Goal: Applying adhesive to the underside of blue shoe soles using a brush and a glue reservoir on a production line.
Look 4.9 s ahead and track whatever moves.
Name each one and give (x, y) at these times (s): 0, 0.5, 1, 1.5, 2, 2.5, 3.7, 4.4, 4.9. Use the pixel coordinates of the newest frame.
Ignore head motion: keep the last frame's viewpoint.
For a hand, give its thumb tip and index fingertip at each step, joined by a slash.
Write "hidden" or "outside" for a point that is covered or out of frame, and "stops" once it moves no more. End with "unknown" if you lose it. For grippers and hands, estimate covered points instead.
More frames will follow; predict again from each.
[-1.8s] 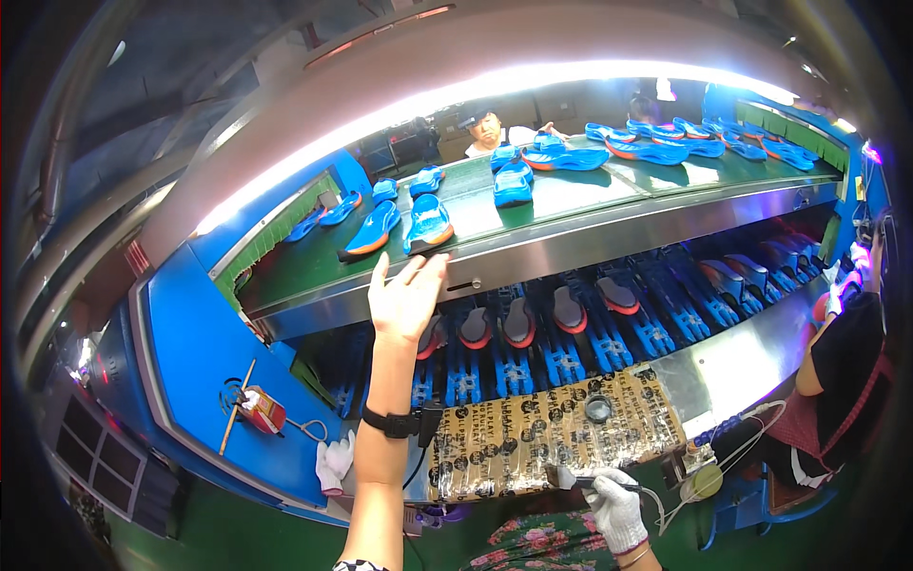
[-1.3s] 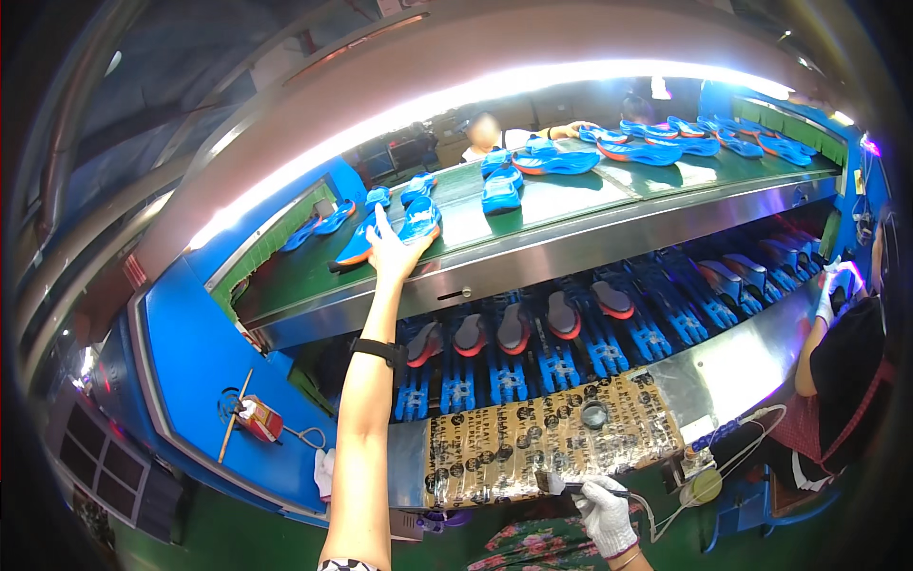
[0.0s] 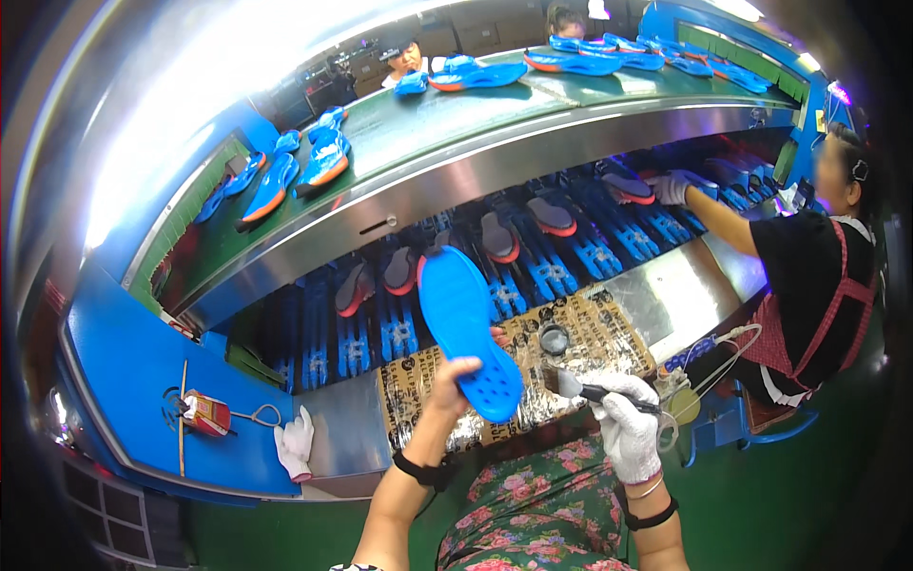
blue shoe sole with orange edge: (468, 331) (522, 419) (533, 424) (514, 412) (505, 416) (508, 406) (507, 380) (515, 376) (540, 392)
black-handled glue brush with feed tube: (596, 394) (553, 405) (554, 394) (519, 440) (543, 427) (530, 454) (545, 463) (545, 469) (536, 485)
left hand: (476, 361)/(489, 328) (464, 401)/(525, 387) (484, 413)/(537, 394) (467, 423)/(519, 410) (455, 410)/(529, 401) (450, 397)/(538, 401) (430, 383)/(515, 366) (447, 361)/(532, 352) (484, 349)/(561, 378)
right hand: (606, 401)/(605, 383) (553, 418)/(560, 398) (553, 417)/(550, 399) (520, 457)/(514, 438) (547, 451)/(549, 429) (537, 464)/(539, 454) (544, 471)/(550, 464) (544, 479)/(544, 470) (541, 498)/(538, 485)

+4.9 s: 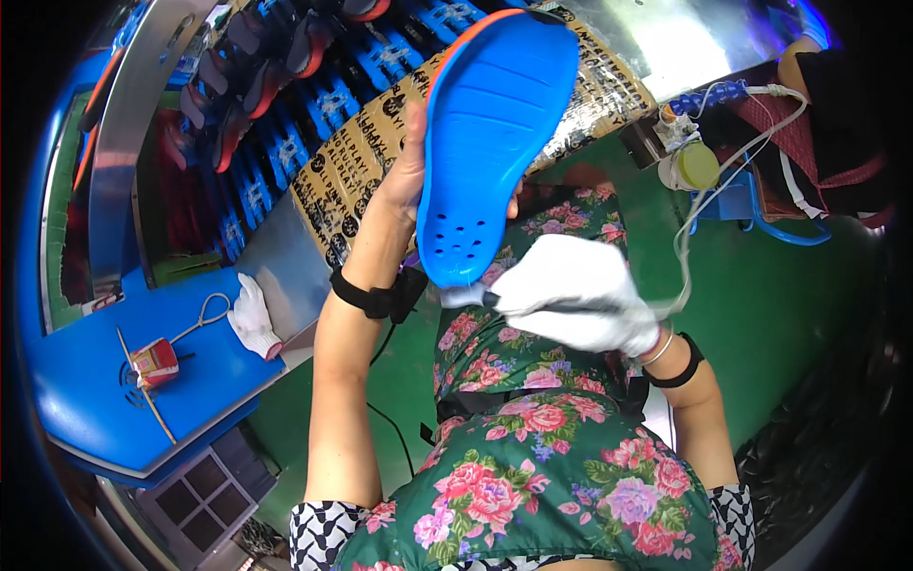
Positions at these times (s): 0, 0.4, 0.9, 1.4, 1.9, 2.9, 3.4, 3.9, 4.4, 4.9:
blue shoe sole with orange edge: (485, 146) (511, 167) (428, 124) (455, 210) (482, 179) (472, 183) (430, 164) (402, 149) (395, 138) (400, 132)
black-handled glue brush with feed tube: (511, 301) (522, 278) (542, 179) (511, 179) (557, 161) (472, 201) (484, 208) (474, 215) (484, 260) (477, 263)
left hand: (376, 106)/(519, 121) (456, 83)/(512, 107) (387, 123)/(431, 100) (392, 220)/(464, 195) (429, 203)/(515, 169) (432, 216)/(496, 184) (401, 189)/(471, 140) (370, 181)/(459, 118) (357, 170)/(453, 108) (343, 167)/(457, 106)
right hand: (523, 319)/(512, 305) (528, 299)/(522, 283) (551, 179)/(536, 164) (524, 176)/(511, 165) (553, 178)/(548, 147) (487, 235)/(468, 208) (497, 232)/(493, 211) (487, 247)/(464, 229) (493, 281)/(487, 262) (485, 284)/(469, 266)

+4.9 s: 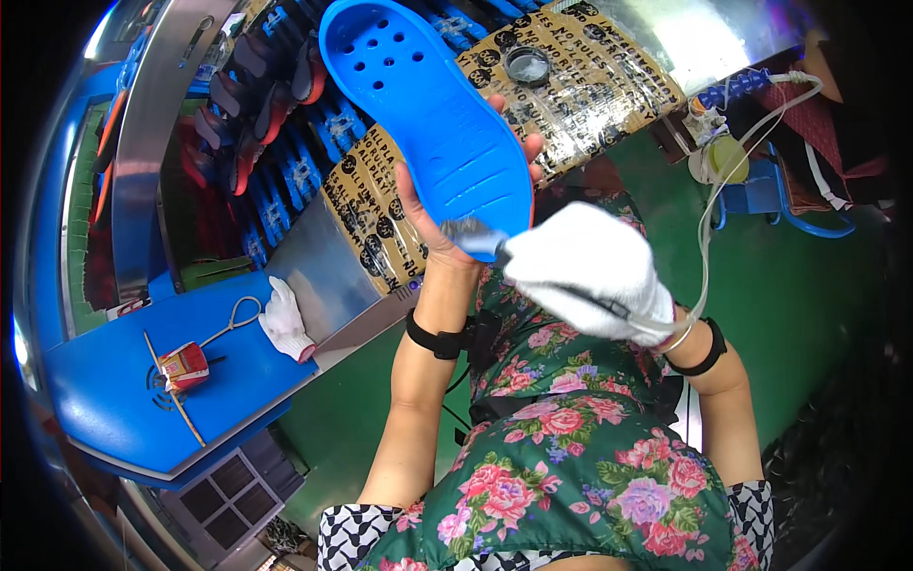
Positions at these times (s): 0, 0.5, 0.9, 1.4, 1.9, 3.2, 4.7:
blue shoe sole with orange edge: (435, 128) (452, 129) (505, 141) (565, 158) (509, 137) (338, 146) (120, 80)
black-handled glue brush with feed tube: (522, 261) (536, 256) (538, 255) (539, 270) (525, 289) (583, 208) (563, 136)
left hand: (379, 165)/(492, 101) (375, 168)/(496, 102) (398, 140)/(527, 127) (454, 137)/(543, 135) (399, 147)/(543, 112) (255, 218)/(367, 114) unknown
right hand: (530, 283)/(515, 265) (539, 271)/(537, 248) (550, 277)/(545, 254) (556, 297)/(548, 288) (540, 307)/(534, 282) (609, 214)/(589, 186) (569, 135)/(562, 120)

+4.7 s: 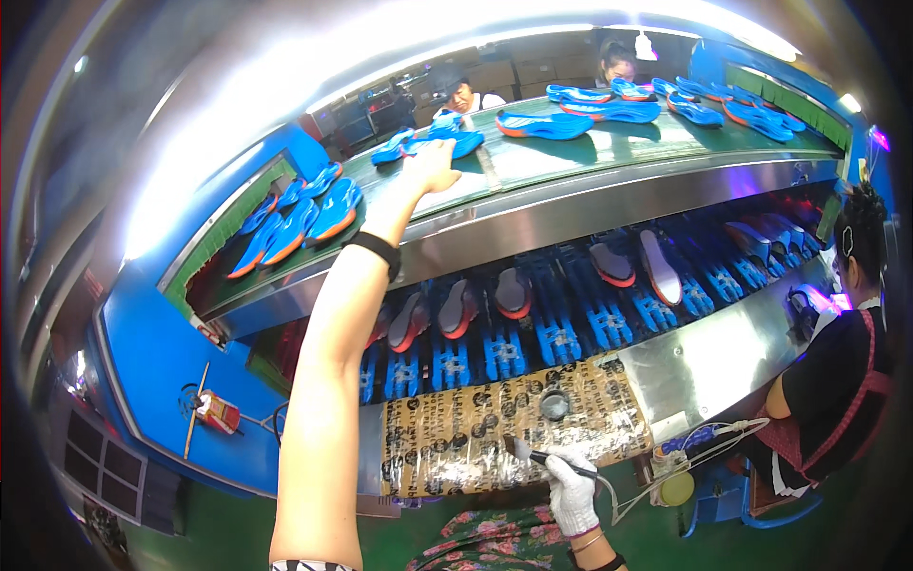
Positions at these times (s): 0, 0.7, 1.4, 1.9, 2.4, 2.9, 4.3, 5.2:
blue shoe sole with orange edge: (445, 144) (430, 150) (416, 265) (457, 420) (482, 489) (485, 484) (466, 470) (446, 444)
black-handled glue brush with feed tube: (548, 460) (569, 459) (546, 447) (571, 432) (487, 471) (495, 453) (473, 497) (471, 503)
left hand: (456, 178)/(451, 142) (437, 171)/(435, 142) (408, 316)/(368, 275) (456, 461)/(477, 418) (439, 461)/(498, 456) (440, 460)/(494, 448) (415, 451)/(490, 463) (401, 435)/(477, 442)
right hand: (551, 461)/(553, 450) (571, 461)/(573, 451) (557, 450)/(558, 437) (588, 438)/(586, 421) (484, 482)/(489, 465) (493, 474)/(491, 458) (474, 516)/(466, 503) (471, 520)/(471, 510)

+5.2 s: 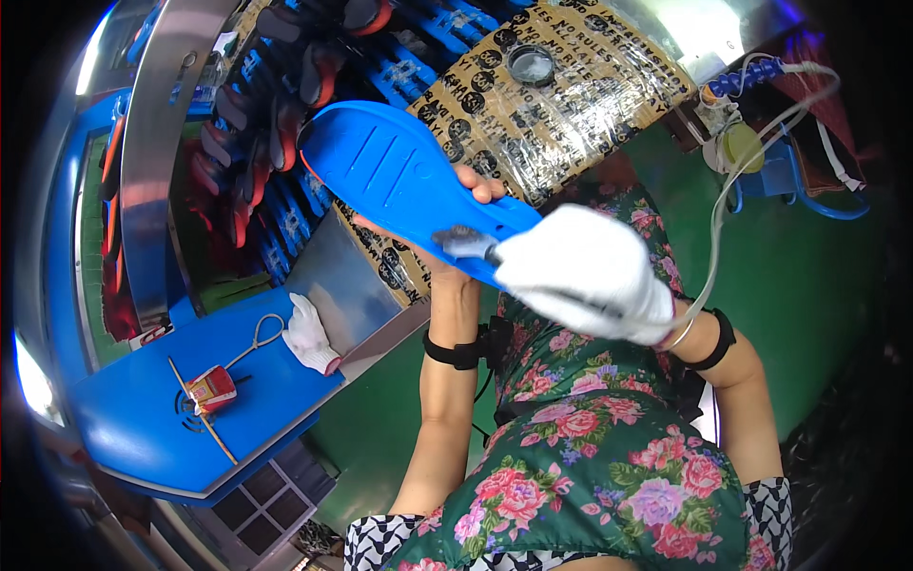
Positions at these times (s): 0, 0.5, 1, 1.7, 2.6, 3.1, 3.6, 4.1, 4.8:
blue shoe sole with orange edge: (417, 193) (413, 190) (442, 179) (523, 198) (491, 224) (505, 207) (552, 196) (510, 179) (454, 154)
black-handled glue brush with feed tube: (508, 260) (522, 278) (528, 278) (525, 293) (559, 198) (567, 205) (564, 166) (539, 222) (555, 234)
left hand: (358, 225)/(457, 161) (342, 220)/(433, 162) (348, 182)/(466, 136) (461, 122)/(520, 142) (414, 252)/(494, 212) (455, 263)/(548, 202) (517, 232)/(570, 202) (482, 211)/(561, 164) (428, 199)/(499, 121)
right hand: (524, 286)/(514, 272) (532, 296)/(525, 279) (535, 295)/(528, 282) (541, 313)/(530, 300) (576, 190)/(561, 176) (582, 218)/(573, 187) (574, 205)/(552, 181) (559, 249)/(542, 223) (556, 253)/(552, 231)

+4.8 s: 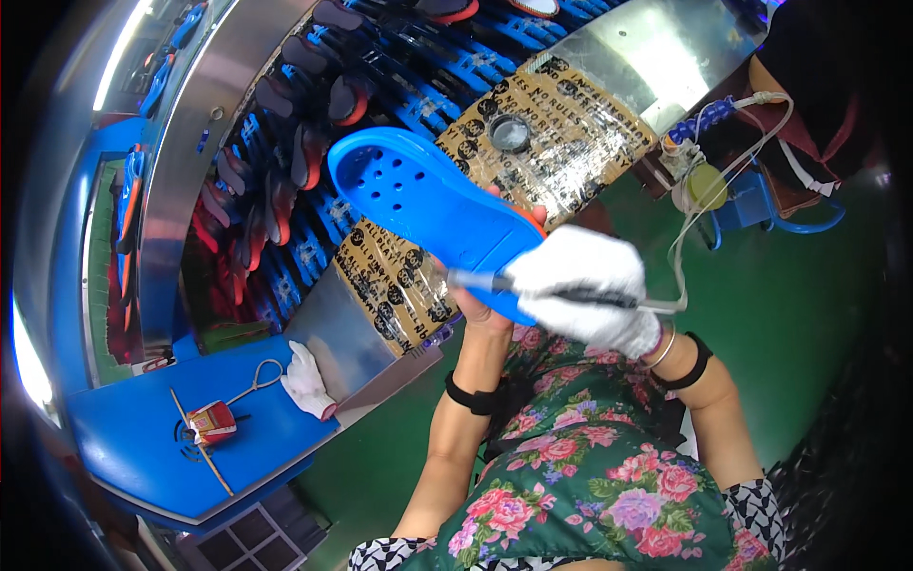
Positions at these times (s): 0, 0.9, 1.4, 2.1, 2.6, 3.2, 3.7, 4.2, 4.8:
blue shoe sole with orange edge: (442, 221) (437, 217) (447, 206) (518, 215) (510, 211) (512, 232) (483, 219) (477, 202) (489, 213)
black-handled glue brush with feed tube: (525, 287) (522, 339) (532, 299) (537, 361) (531, 322) (559, 251) (536, 335) (544, 298) (543, 298)
left hand: (421, 261)/(481, 191) (397, 251)/(476, 182) (402, 258)/(501, 199) (431, 229)/(536, 218) (422, 236)/(532, 209) (457, 247)/(537, 228) (432, 239)/(520, 215) (414, 240)/(505, 197) (439, 242)/(518, 200)
right hand: (527, 302)/(522, 284) (533, 357)/(524, 340) (542, 316)/(537, 299) (555, 377)/(546, 366) (542, 350)/(538, 333) (563, 265)/(558, 248) (545, 348)/(537, 333) (554, 321)/(550, 299) (547, 322)/(538, 306)

